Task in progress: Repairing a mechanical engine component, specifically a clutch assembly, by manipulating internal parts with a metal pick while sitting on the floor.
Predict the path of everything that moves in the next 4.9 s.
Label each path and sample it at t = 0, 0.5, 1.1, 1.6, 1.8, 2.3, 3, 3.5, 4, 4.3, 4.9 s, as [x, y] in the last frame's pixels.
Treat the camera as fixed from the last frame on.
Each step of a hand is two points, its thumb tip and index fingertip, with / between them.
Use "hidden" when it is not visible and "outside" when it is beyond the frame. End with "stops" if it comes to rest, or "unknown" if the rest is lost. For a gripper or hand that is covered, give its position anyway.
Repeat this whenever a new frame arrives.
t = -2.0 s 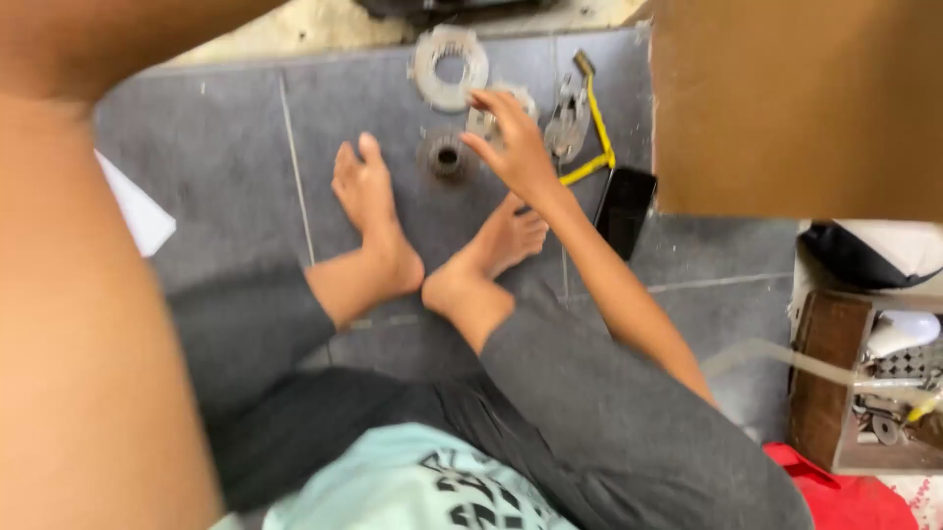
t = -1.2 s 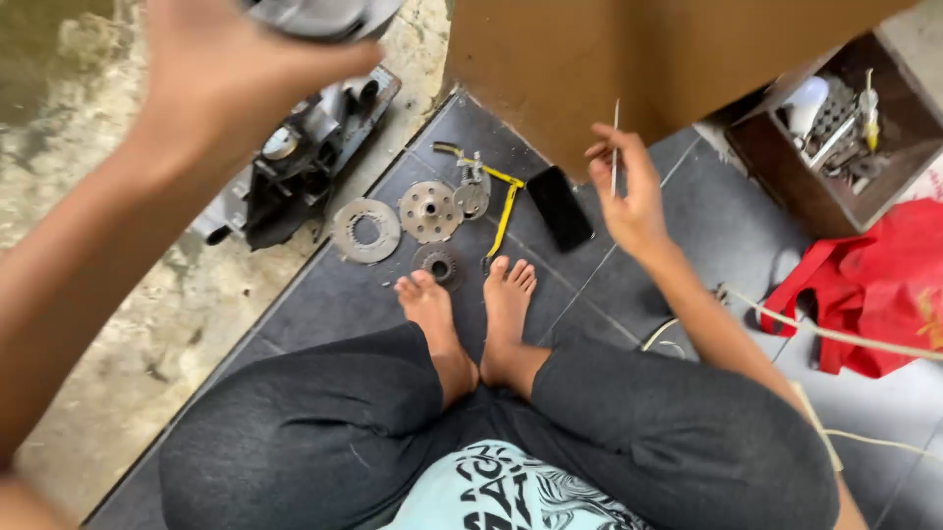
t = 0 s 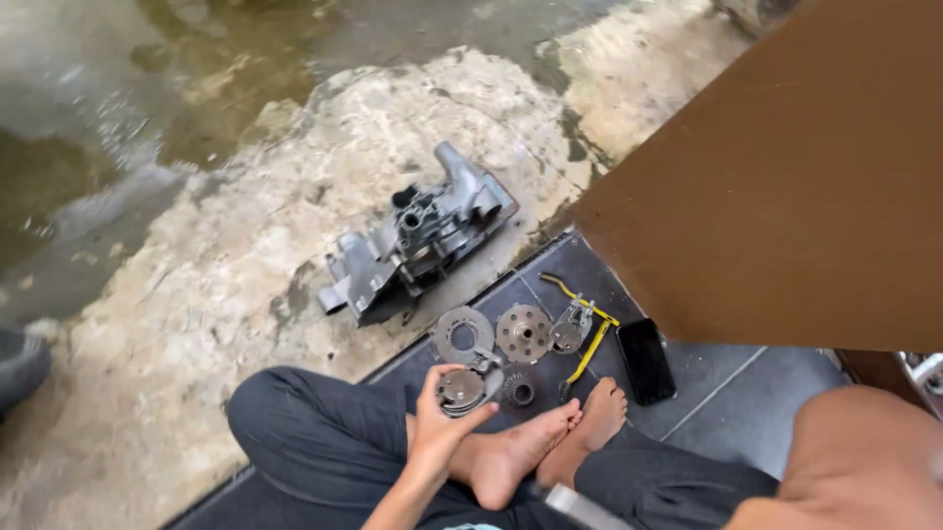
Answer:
metal clutch assembly with round plate and spring: [467, 387] [468, 343] [471, 377] [526, 330] [566, 321] [610, 369] [601, 354] [596, 352] [580, 298] [495, 337] [566, 407]
long thin metal pick: hidden hidden hidden hidden hidden hidden hidden hidden [619, 258] [554, 290] [706, 394]
grey aluminium engine crankcase: [417, 240] [417, 240] [417, 240] [417, 240] [417, 240] [398, 260] [404, 264] [409, 261] [425, 245] stops
left hand: [494, 403]/[467, 368] [499, 362]/[468, 330] [503, 392]/[471, 358] [556, 343]/[509, 297] [578, 311]/[544, 277] [514, 210]/[493, 168] [532, 238]/[516, 198] [546, 229]/[526, 209] [538, 320]/[554, 288] [527, 355]/[503, 290] [609, 460]/[591, 378]
right hand: [841, 457]/[829, 467] [771, 500]/[760, 472] [644, 524]/[631, 446] [546, 365]/[530, 310] [560, 344]/[567, 296] [588, 381]/[613, 345] [579, 368]/[598, 336] [574, 368]/[595, 333] [563, 320]/[589, 275] [521, 397]/[501, 318] [707, 413]/[665, 386]

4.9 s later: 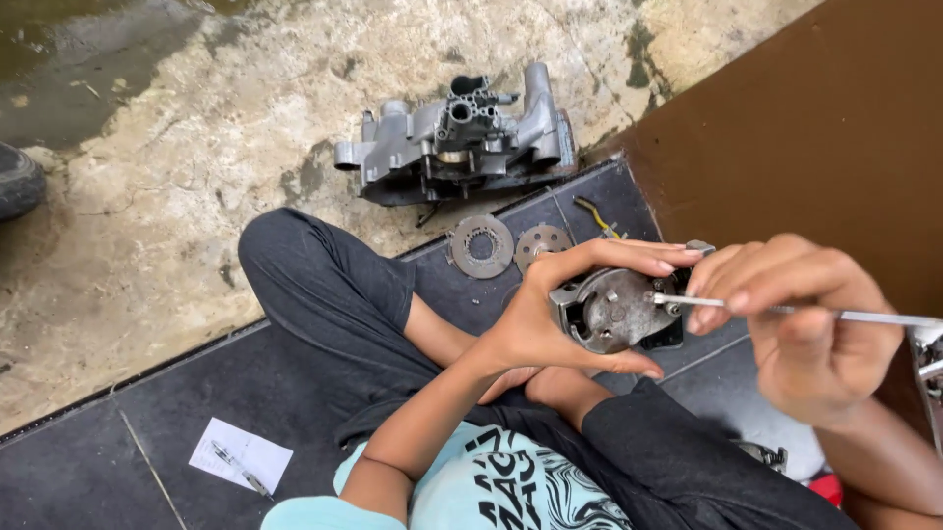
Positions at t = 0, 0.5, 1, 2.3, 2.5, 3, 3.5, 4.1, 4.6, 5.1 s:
metal clutch assembly with round plate and spring: [619, 306] [604, 304] [616, 324] [611, 314] [611, 313] [606, 310] stops
long thin metal pick: [803, 311] [741, 379] [741, 362] [756, 393] [747, 391] [735, 420] [729, 435] [714, 385] [716, 317] [711, 298]
left hand: [654, 369]/[658, 278] [632, 351]/[637, 316] [633, 364]/[656, 349] [649, 343]/[630, 297] [651, 349]/[628, 292] [648, 346]/[625, 293] [647, 339]/[624, 287] [630, 335]/[620, 293] [630, 350]/[636, 308] [621, 351]/[632, 307]
right hand: [807, 328]/[744, 301] [695, 388]/[685, 357] [683, 377]/[671, 350] [708, 393]/[705, 363] [717, 398]/[698, 364] [657, 395]/[674, 368] [657, 396]/[668, 377] [634, 366]/[648, 349] [654, 330]/[650, 328] [686, 304]/[664, 323]

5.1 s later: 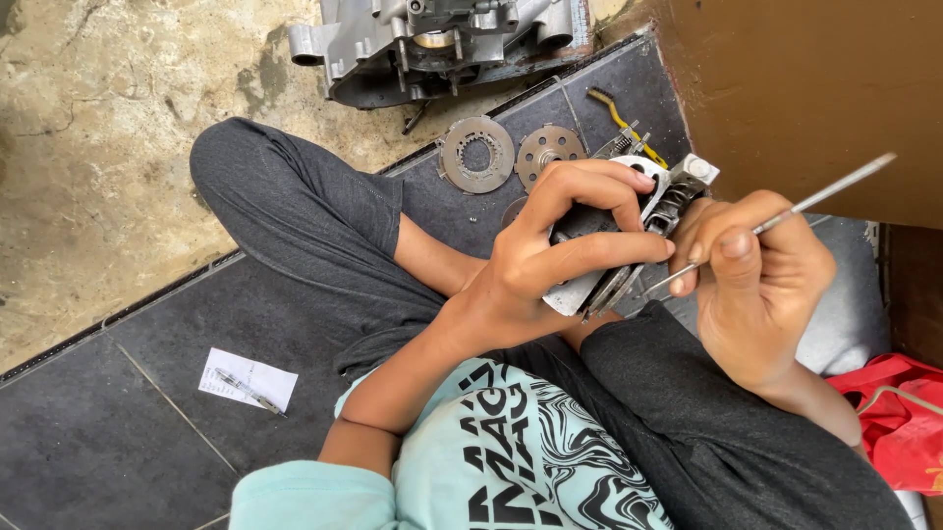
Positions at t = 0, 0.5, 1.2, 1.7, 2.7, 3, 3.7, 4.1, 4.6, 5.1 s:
metal clutch assembly with round plate and spring: [622, 243] [620, 241] [607, 235] [612, 239] [592, 223] [600, 232] [601, 236] [603, 235] [587, 225] [568, 213]
long thin metal pick: [766, 225] [760, 245] [746, 276] [737, 239] [712, 330] [714, 267] [712, 205] [739, 237] [739, 276] [699, 292]
left hand: [643, 294]/[664, 246] [639, 294]/[657, 234] [638, 282]/[643, 225] [624, 290]/[647, 238] [635, 263]/[629, 209] [632, 291]/[632, 229] [631, 281]/[646, 234] [620, 283]/[638, 233] [621, 264]/[622, 211] [618, 259]/[602, 213]
right hand: [733, 235]/[698, 256] [690, 269]/[676, 256] [667, 275]/[661, 264] [692, 249]/[672, 254] [626, 304]/[646, 281] [642, 272]/[639, 260] [681, 223]/[656, 242] [689, 245]/[671, 250] [683, 271]/[667, 256] [638, 277]/[649, 261]

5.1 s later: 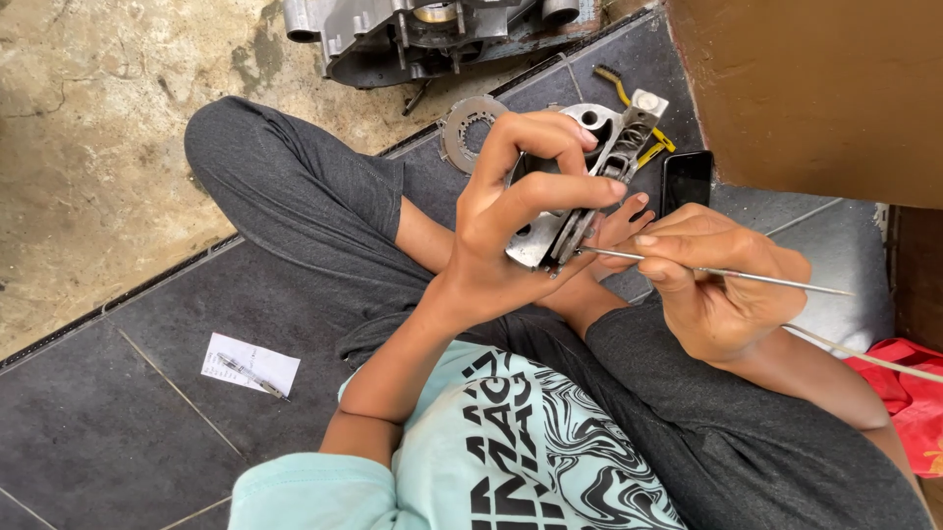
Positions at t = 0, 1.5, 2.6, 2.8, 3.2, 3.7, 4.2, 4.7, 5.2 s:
metal clutch assembly with round plate and spring: [578, 188] [585, 218] [574, 227] [577, 232] [578, 231] [575, 227] [570, 223] [564, 220] [564, 235]
long thin metal pick: [715, 271] [753, 204] [756, 244] [713, 235] [700, 233] [710, 217] [673, 206] [669, 239] [683, 276]
left hand: [629, 237]/[615, 187] [607, 263]/[628, 208] [617, 254]/[612, 205] [611, 259]/[613, 207] [605, 255]/[609, 211] [600, 249]/[609, 205] [599, 229]/[601, 191] [592, 236]/[591, 179] [594, 262]/[581, 202]
right hand: [651, 256]/[662, 240] [674, 214]/[668, 217] [674, 234]/[673, 224] [638, 244]/[634, 234] [642, 241]/[631, 240] [661, 228]/[644, 229] [631, 215]/[626, 219] [628, 247]/[629, 243] [608, 257]/[622, 242]

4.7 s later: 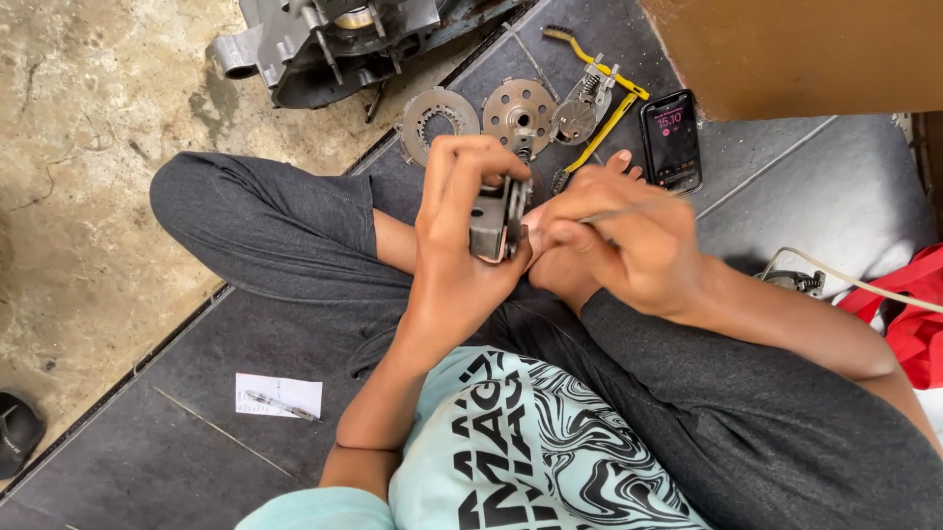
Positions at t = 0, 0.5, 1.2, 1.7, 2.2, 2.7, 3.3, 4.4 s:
metal clutch assembly with round plate and spring: [501, 215] [512, 227] [510, 226] [512, 228] [566, 269] [568, 264] [560, 267] [546, 251]
long thin metal pick: [611, 215] [633, 252] [678, 235] [626, 254] [729, 215] [721, 316] [702, 309] [673, 289]
left hand: [538, 224]/[514, 169] [548, 248]/[523, 189] [540, 252]/[522, 183] [549, 258]/[528, 190] [580, 315]/[578, 264] [593, 327]/[585, 294] [588, 317]/[541, 298] [588, 330]/[536, 266]
right hand: [570, 232]/[572, 227] [552, 246]/[563, 228] [575, 220]/[575, 214] [574, 253]/[568, 234] [691, 220]/[743, 156] [653, 329]/[652, 314] [612, 318]/[703, 327] [600, 294]/[696, 299]

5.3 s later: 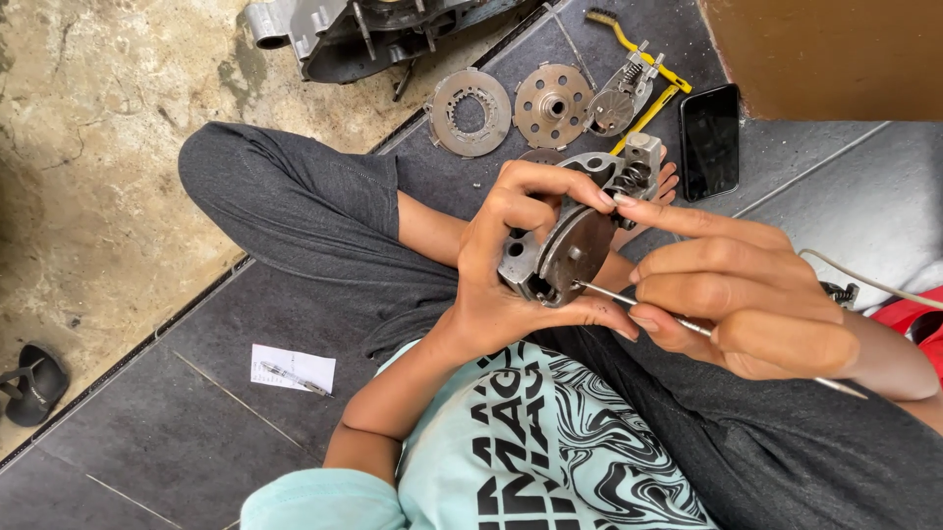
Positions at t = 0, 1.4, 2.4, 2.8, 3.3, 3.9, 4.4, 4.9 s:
metal clutch assembly with round plate and spring: [575, 228] [600, 239] [579, 238] [568, 239] [616, 231] [620, 242] [607, 252] [607, 274]
long thin metal pick: [718, 337] [727, 244] [715, 200] [718, 194] [792, 265] [761, 280] [769, 279] [785, 219]
left hand: [626, 330]/[557, 234] [634, 348]/[623, 245] [627, 316]/[594, 251] [625, 341]/[571, 184] [649, 307]/[600, 177] [644, 320]/[612, 185] [654, 318]/[606, 201] [638, 329]/[619, 228]
right hand: [633, 310]/[737, 328] [642, 279]/[670, 258] [652, 225]/[660, 229] [668, 222]/[692, 211] [706, 239]/[746, 232] [688, 253]/[712, 232] [690, 252]/[704, 237] [703, 221]/[744, 200]

